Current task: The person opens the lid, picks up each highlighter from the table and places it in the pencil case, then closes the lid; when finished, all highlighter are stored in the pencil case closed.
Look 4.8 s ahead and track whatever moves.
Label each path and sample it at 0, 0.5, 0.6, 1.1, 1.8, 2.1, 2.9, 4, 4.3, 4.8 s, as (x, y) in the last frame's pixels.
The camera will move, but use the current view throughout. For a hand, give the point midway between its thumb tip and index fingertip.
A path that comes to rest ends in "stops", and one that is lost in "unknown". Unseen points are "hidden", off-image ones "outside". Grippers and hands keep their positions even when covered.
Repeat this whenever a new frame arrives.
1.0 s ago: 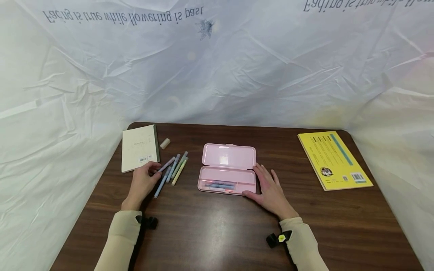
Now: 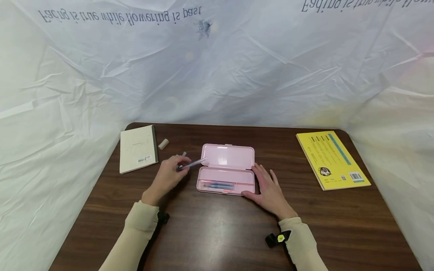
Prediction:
lilac highlighter: (192, 164) (215, 168) (219, 170) (230, 175) stops
light blue highlighter: (161, 183) (161, 183) (161, 183) (161, 183) (161, 183) (161, 183) hidden (162, 179) (160, 178) (163, 169)
left hand: (189, 166) (214, 171) (218, 172) (228, 176) (229, 176) (221, 171) (179, 167) (160, 179) (155, 178) (158, 169)

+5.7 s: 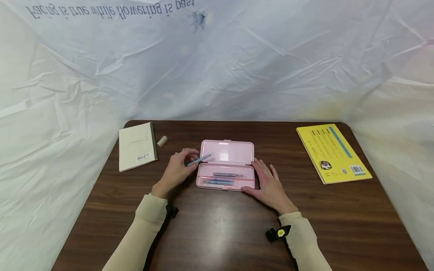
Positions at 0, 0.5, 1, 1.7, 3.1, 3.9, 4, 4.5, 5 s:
light blue highlighter: (199, 160) (220, 165) (230, 168) stops
periwinkle blue highlighter: (170, 166) (170, 166) (170, 166) (170, 166) (170, 165) (169, 160) (169, 160) (166, 158) (180, 153)
left hand: (198, 160) (221, 166) (229, 168) (231, 168) (167, 167) (166, 163) (165, 163) (161, 161) (176, 156)

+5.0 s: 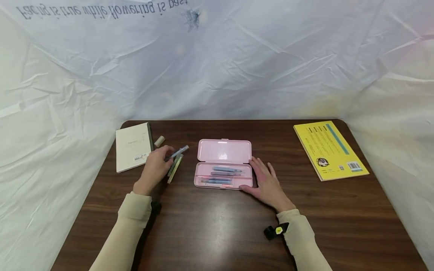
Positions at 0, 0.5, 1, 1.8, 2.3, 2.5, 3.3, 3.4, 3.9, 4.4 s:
periwinkle blue highlighter: (177, 153) (206, 157) (225, 165) stops
grey-green highlighter: (174, 163) (174, 163) (174, 163) (174, 163) (175, 162) (175, 161) (176, 158) (176, 158) (176, 156) (181, 152)
left hand: (173, 156) (204, 158) (224, 165) (224, 164) (191, 159) (182, 158) (175, 161) (174, 161) (174, 158) (178, 153)

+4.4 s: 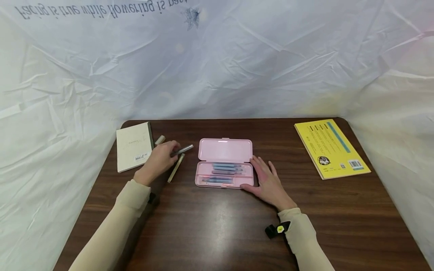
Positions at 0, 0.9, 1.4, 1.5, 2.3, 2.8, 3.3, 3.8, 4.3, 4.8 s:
grey-green highlighter: (182, 151) (221, 159) (231, 167) (232, 167) (230, 171) stops
yellow highlighter: (176, 168) (176, 168) (176, 168) (176, 168) (176, 168) (176, 168) (176, 168) (179, 167) (175, 162) (181, 157)
left hand: (179, 153) (220, 159) (233, 168) (233, 168) (211, 163) (188, 161) (173, 165) (173, 168) (170, 164) (175, 158)

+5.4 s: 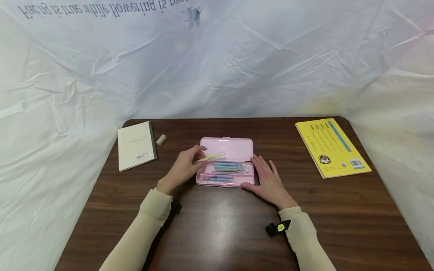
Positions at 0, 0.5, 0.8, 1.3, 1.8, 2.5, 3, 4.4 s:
yellow highlighter: (211, 157) (229, 163) (231, 165) (231, 167) (230, 168) (230, 168) (230, 168) hidden
pink pencil case: (226, 163) (226, 163) (226, 163) (226, 163) (226, 163) (225, 164) (226, 164) (227, 174)
left hand: (206, 158) (224, 161) (227, 163) (229, 164) (212, 148) (206, 137) (203, 137) (202, 173)

